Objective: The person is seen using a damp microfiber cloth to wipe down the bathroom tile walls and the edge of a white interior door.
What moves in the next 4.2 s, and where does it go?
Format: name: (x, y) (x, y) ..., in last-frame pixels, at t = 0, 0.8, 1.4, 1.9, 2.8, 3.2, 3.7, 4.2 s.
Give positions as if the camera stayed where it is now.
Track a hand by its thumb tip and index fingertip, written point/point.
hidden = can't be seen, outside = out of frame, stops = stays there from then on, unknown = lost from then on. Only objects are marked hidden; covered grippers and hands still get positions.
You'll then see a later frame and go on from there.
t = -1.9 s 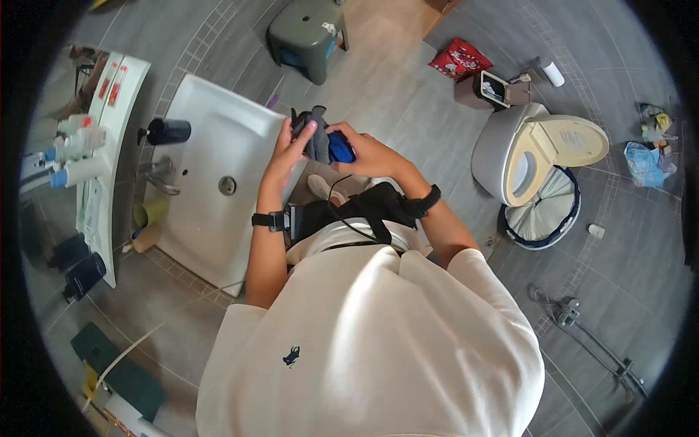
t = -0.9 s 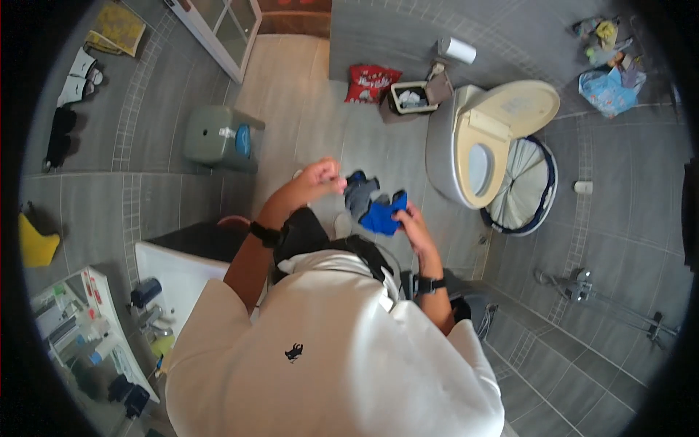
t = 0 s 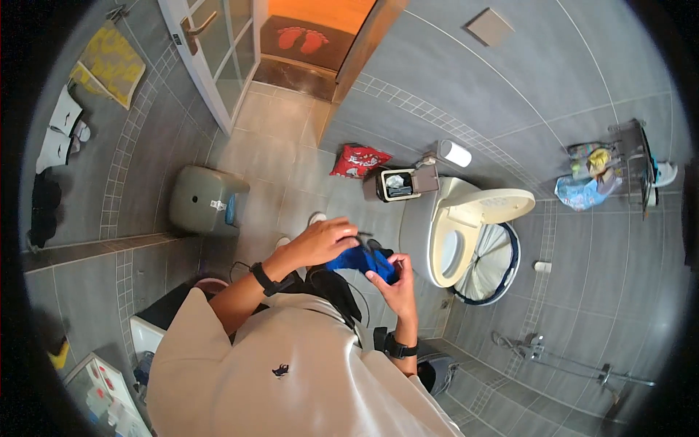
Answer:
gray and blue microfiber cloth: (364, 259) (386, 170) (403, 132) (406, 123) (466, 47) (494, 13) hidden hidden
left hand: (356, 247)/(353, 240) (387, 163)/(393, 155) (426, 166)/(436, 105) (386, 112)/(393, 115) (419, 19)/(416, 12) (422, 15)/outside (442, 2)/outside outside
right hand: (374, 272)/(387, 264) (394, 185)/(412, 160) (392, 178)/(393, 157) (422, 156)/(429, 148) unknown

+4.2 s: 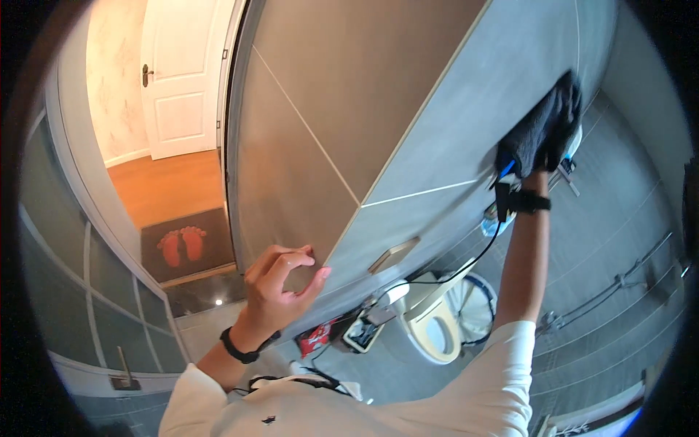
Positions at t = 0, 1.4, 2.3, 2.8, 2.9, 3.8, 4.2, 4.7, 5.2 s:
gray and blue microfiber cloth: hidden (310, 297) (339, 269) (328, 299) (341, 290) (292, 261) (302, 164) (294, 124) (277, 164)
left hand: (323, 269)/(308, 261) (293, 314)/(278, 281) (330, 283)/(319, 245) (303, 307)/(309, 289) (306, 293)/(314, 270) (287, 269)/(298, 246) (294, 175)/(320, 138) (280, 109)/(293, 82) (274, 166)/(284, 146)

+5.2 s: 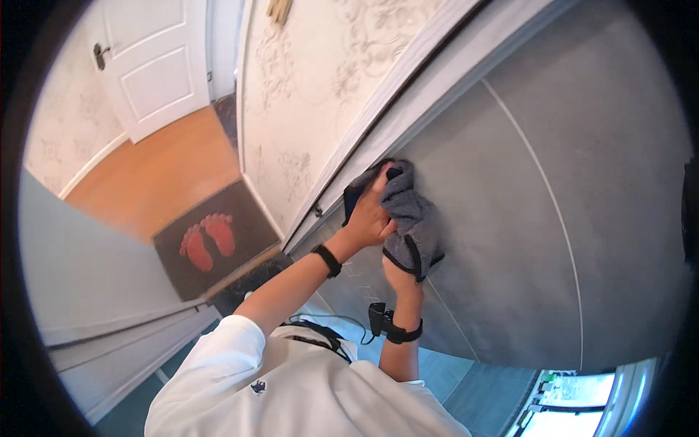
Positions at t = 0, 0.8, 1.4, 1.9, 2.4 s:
gray and blue microfiber cloth: (402, 213) (534, 256) (611, 169) (534, 201) hidden
left hand: (403, 220)/(405, 183) (524, 285)/(570, 260) (508, 175)/(562, 161) (492, 193)/(519, 173) (466, 81)/outside
right hand: (386, 244)/(396, 220) (546, 291)/(554, 267) (587, 125)/(604, 126) (486, 218)/(519, 171) unknown

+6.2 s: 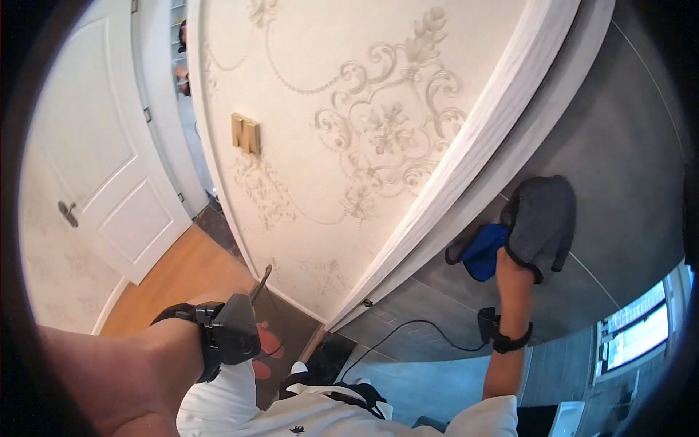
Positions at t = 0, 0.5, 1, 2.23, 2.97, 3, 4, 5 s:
gray and blue microfiber cloth: (524, 227) (470, 261) (469, 270) (520, 245) (547, 249) (533, 240) hidden (450, 266)
right hand: (504, 242)/(511, 241) (457, 268)/(467, 255) (439, 278)/(448, 264) (515, 253)/(524, 241) (526, 259)/(535, 247) (511, 250)/(523, 231) unknown

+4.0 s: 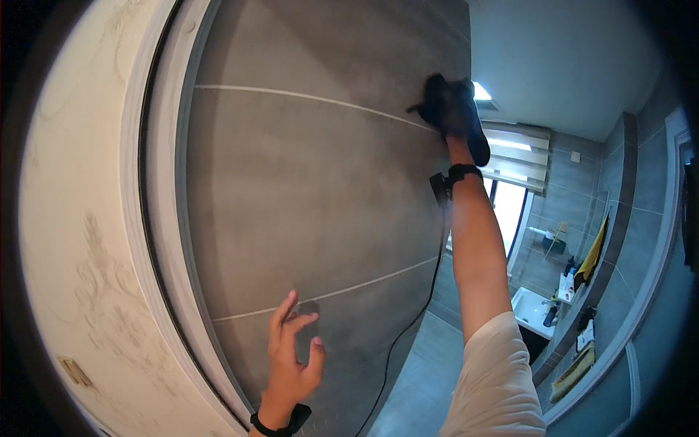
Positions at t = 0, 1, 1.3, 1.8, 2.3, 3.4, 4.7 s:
gray and blue microfiber cloth: (452, 113) (273, 378) (284, 418) (313, 339) (389, 339) outside outside
left hand: (319, 338)/(316, 317) (298, 408)/(292, 392) (294, 435)/(293, 433) (319, 387)/(318, 358) (396, 365)/(394, 344) outside (296, 430)/(289, 429)
right hand: (432, 101)/(434, 100) (286, 407)/(275, 388) (282, 429)/(272, 413) (308, 354)/(309, 325) (398, 342)/(384, 341) outside outside

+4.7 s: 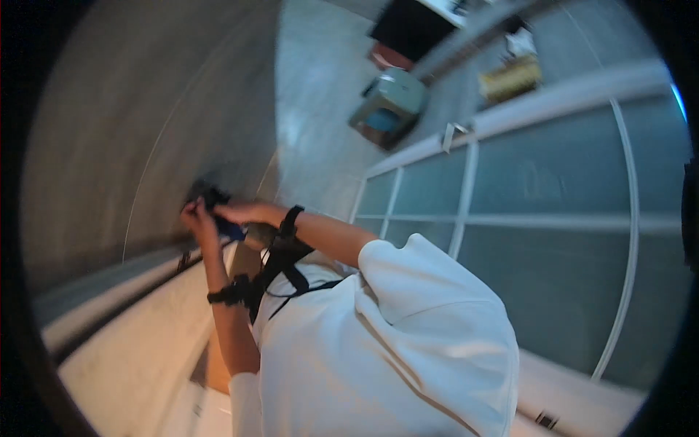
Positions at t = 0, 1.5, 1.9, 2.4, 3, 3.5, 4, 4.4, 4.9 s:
gray and blue microfiber cloth: (213, 208) (451, 384) (518, 436) (546, 436) outside (529, 428) (530, 424) (529, 430) outside
left hand: (211, 181)/(206, 184) (442, 392)/(483, 375) (478, 428)/(533, 408) (500, 424)/(534, 403) (510, 435)/(564, 424) (499, 426)/(546, 398) (511, 420)/(564, 411) (499, 431)/(555, 422) (506, 429)/(562, 418)
right hand: (230, 194)/(230, 206) (408, 367)/(442, 372) (499, 427)/(530, 428) (530, 434)/(555, 433) (517, 416)/(553, 417) (509, 405)/(530, 403) (494, 394)/(532, 395) (501, 407)/(534, 410) (508, 425)/(541, 420)

